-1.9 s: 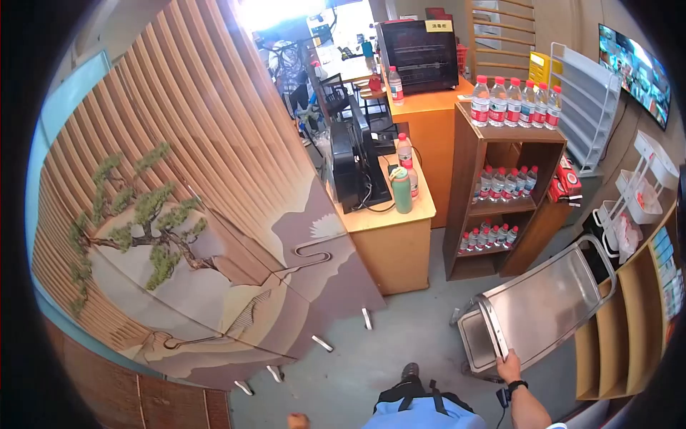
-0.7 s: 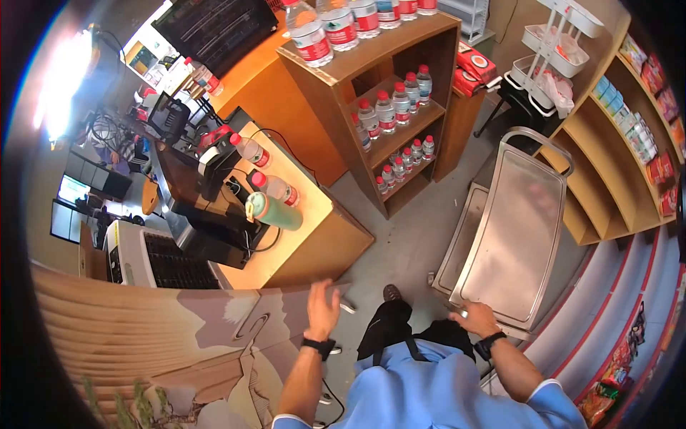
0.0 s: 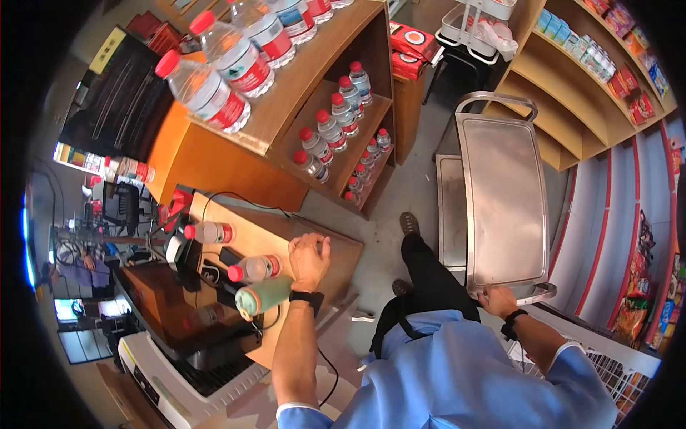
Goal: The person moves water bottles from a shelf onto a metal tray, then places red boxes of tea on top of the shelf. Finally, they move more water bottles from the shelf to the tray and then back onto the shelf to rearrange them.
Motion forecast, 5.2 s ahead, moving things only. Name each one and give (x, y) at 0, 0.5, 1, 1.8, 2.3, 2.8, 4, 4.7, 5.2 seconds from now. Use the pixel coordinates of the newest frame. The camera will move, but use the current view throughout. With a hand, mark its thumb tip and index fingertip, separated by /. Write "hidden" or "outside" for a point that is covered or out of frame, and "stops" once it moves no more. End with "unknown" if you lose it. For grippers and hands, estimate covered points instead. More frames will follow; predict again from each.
steel tray cart: (504, 202) (505, 206) (509, 190) stops
red-capped water bottle: (206, 94) (206, 94) (206, 94) (206, 94) (206, 94) (210, 106) (528, 163) (542, 176) (528, 166)
red-capped water bottle: (236, 59) (236, 59) (236, 59) (236, 59) (236, 59) (233, 60) (535, 168) (545, 178) (538, 176)
red-capped water bottle: (318, 8) (318, 8) (318, 8) outside (441, 52) (518, 212) (546, 194) stops
red-capped water bottle: outside outside outside outside (445, 24) (537, 202) (559, 201) stops
left hand: (328, 241)/(322, 241) (327, 236)/(320, 240) (334, 230)/(327, 235) (254, 182)/(217, 184) (196, 61)/(138, 73) (200, 34)/(192, 32) (541, 159)/(543, 150) (555, 177)/(559, 171) (540, 170)/(550, 156)
right hand: (480, 296)/(487, 293) (514, 308)/(516, 307) (509, 244)/(512, 242) outside (459, 6)/(443, 13) (525, 191)/(531, 197) (550, 188)/(561, 189) stops

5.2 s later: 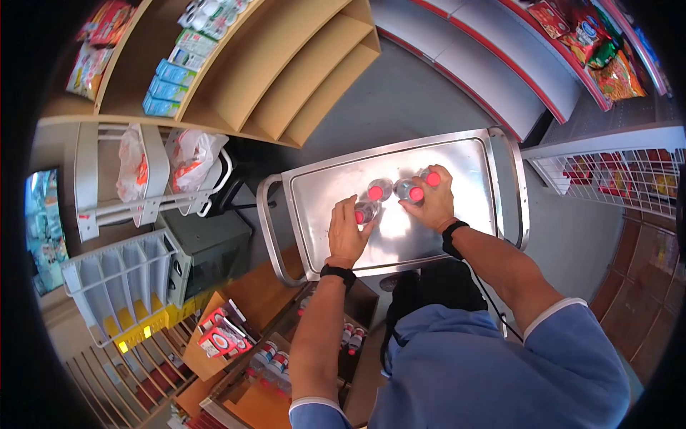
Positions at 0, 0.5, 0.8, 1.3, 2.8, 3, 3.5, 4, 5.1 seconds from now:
red-capped water bottle: outside outside outside outside (414, 223) (421, 211) (426, 196) hidden hidden
red-capped water bottle: outside outside outside outside (444, 221) (447, 208) (447, 201) hidden hidden
left hand: (373, 223)/(356, 198) (355, 324)/(337, 315) (344, 360)/(326, 361) outside (424, 238)/(405, 215) (431, 220)/(411, 199) (331, 274)/(331, 268) (248, 354)/(256, 336) (244, 338)/(254, 328)
right hand: (403, 202)/(414, 180) (395, 203)/(409, 175) (404, 215)/(415, 190) (266, 363)/(242, 357) (436, 236)/(450, 210) (437, 221)/(447, 197) (446, 237)/(452, 227) (263, 299)/(269, 284) (224, 343)/(224, 322)

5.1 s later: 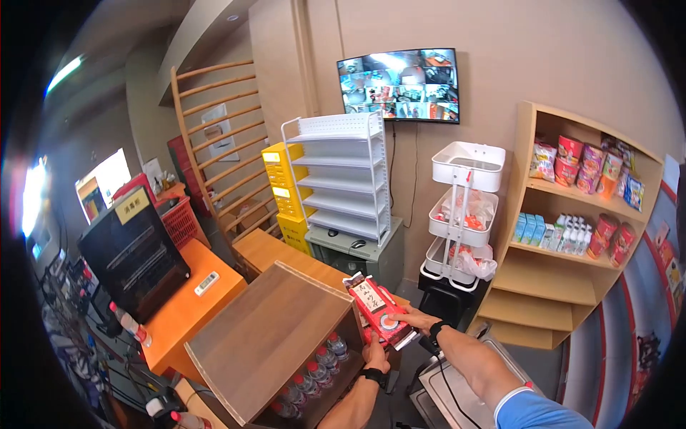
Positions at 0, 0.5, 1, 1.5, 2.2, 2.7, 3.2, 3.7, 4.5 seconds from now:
stack of red tea packs: (378, 311) (404, 328) (368, 281) (256, 333) (255, 329) (252, 329) (256, 328) (267, 323) (267, 323)
left hand: (374, 331)/(377, 338) (401, 350)/(384, 346) (355, 328)/(316, 312) (265, 375)/(234, 355) (293, 376)/(226, 342) (284, 367)/(245, 338) (287, 365)/(246, 337) (327, 411)/(305, 395) (294, 396)/(291, 388)
right hand: (390, 315)/(390, 311) (424, 338)/(421, 329) (404, 302)/(391, 284) (270, 333)/(266, 322) (253, 320)/(254, 299) (256, 336)/(246, 308) (266, 330)/(264, 305) (368, 396)/(368, 377) (302, 385)/(300, 375)

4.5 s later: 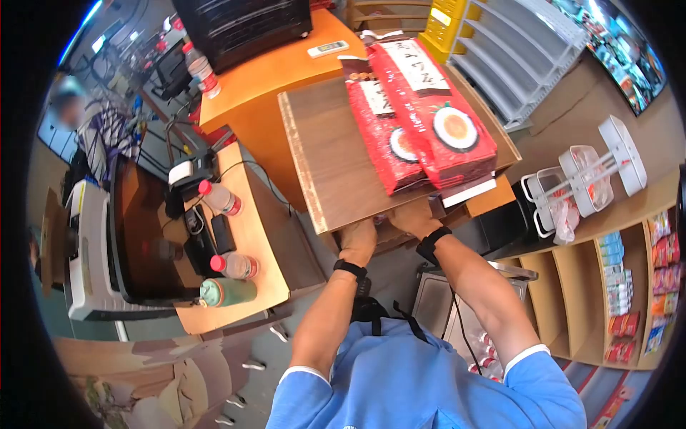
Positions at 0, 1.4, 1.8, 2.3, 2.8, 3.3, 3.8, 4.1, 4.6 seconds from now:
steel tray cart: (472, 322) (472, 322) (472, 322) (472, 322) (472, 322) (472, 322) (472, 322) (472, 322) (476, 338)
red-capped water bottle: hidden hidden hidden (450, 293) (478, 332) hidden hidden hidden (490, 330)
red-capped water bottle: hidden hidden (385, 228) (466, 295) (489, 336) (483, 346) stops
red-capped water bottle: hidden (394, 210) (415, 223) (475, 317) (493, 357) (496, 362) stops
red-capped water bottle: hidden hidden hidden (468, 333) (482, 364) (483, 368) (484, 371) (477, 366) (477, 366)
left hand: (367, 215)/(368, 203) (366, 226)/(382, 209) (386, 244)/(404, 230) (464, 300)/(477, 305) (491, 335)/(497, 345) (487, 349)/(491, 359) (493, 347)/(498, 354) (496, 341)/(505, 345) (474, 300)/(488, 286)
right hand: (385, 207)/(389, 194) (389, 214)/(401, 200) (418, 232)/(431, 221) (476, 317)/(484, 319) (498, 356)/(499, 363) (498, 366)/(503, 369) (483, 380)/(493, 382) (471, 373)/(476, 373) (438, 372)/(440, 372)

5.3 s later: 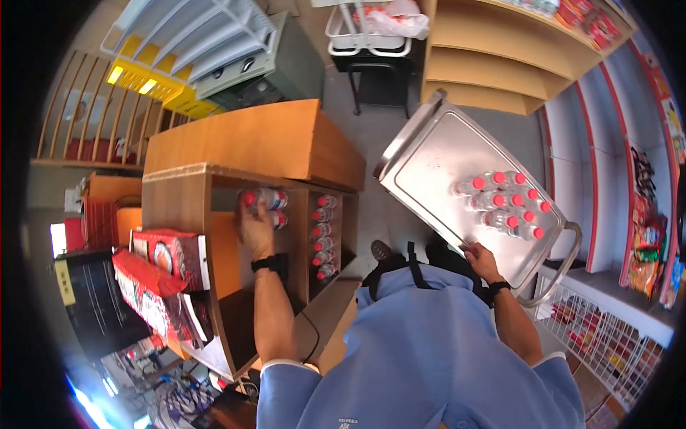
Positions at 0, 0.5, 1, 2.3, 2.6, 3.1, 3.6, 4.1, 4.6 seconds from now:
red-capped water bottle: (272, 220) (295, 224) (410, 209) (465, 164) stops
red-capped water bottle: (266, 198) (291, 207) (426, 189) (486, 158) stops
red-capped water bottle: (327, 270) (327, 270) (327, 270) (327, 270) (327, 270) (327, 270) (336, 269) (344, 268) (352, 267)
red-capped water bottle: (324, 257) (324, 257) (324, 257) (324, 257) (324, 257) (324, 257) (324, 257) (323, 259) (350, 255)
left hand: (262, 200)/(245, 194) (294, 214)/(281, 208) (422, 195)/(420, 180) (407, 201)/(400, 187) (357, 275)/(348, 271) (350, 276)/(338, 273) (330, 256)/(325, 258) (328, 269)/(321, 262) (341, 265)/(347, 274)
right hand: (466, 253)/(470, 248) (467, 256)/(471, 251) (482, 269)/(484, 268) (483, 297)/(482, 298) (482, 295)/(482, 297) (488, 255)/(489, 255) (499, 305)/(501, 306) (499, 339)/(500, 335) (496, 304)/(498, 302)

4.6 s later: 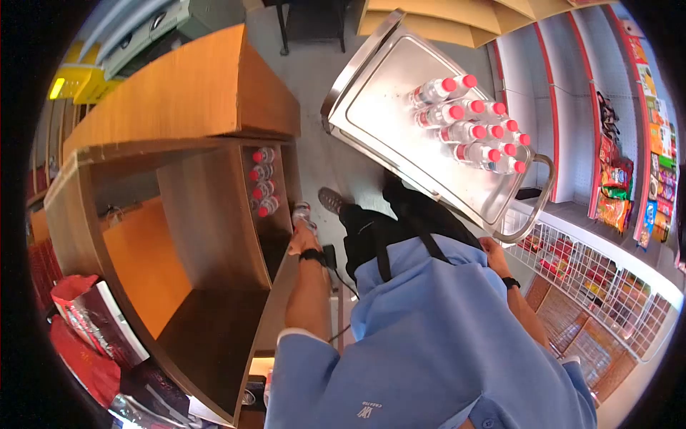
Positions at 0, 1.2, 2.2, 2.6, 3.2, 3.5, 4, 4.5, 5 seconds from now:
red-capped water bottle: (305, 225) hidden (393, 64) stops
red-capped water bottle: (301, 213) (427, 67) stops
red-capped water bottle: (269, 206) (269, 206) (269, 206) (269, 206) (270, 203) (272, 203) (330, 210) (367, 160) (403, 95)
red-capped water bottle: (263, 191) (263, 191) (263, 191) (263, 191) (263, 191) (266, 189) (324, 197) (387, 140) (428, 99)
left hand: (294, 226)/(302, 234) (431, 71)/(419, 64) (382, 123)/(371, 112) (288, 222)/(275, 223) (268, 192)/(258, 185) (265, 190)/(262, 192) (318, 212)/(319, 202) (362, 167)/(378, 153) (403, 94)/(418, 87)
right hand: (478, 244)/(479, 242) (457, 285)/(456, 284) (475, 251)/(475, 250) (478, 248)/(478, 246) (480, 272)/(480, 268) (476, 270)/(475, 266) (467, 257)/(465, 254) (455, 233)/(454, 233) (453, 249)/(450, 251)

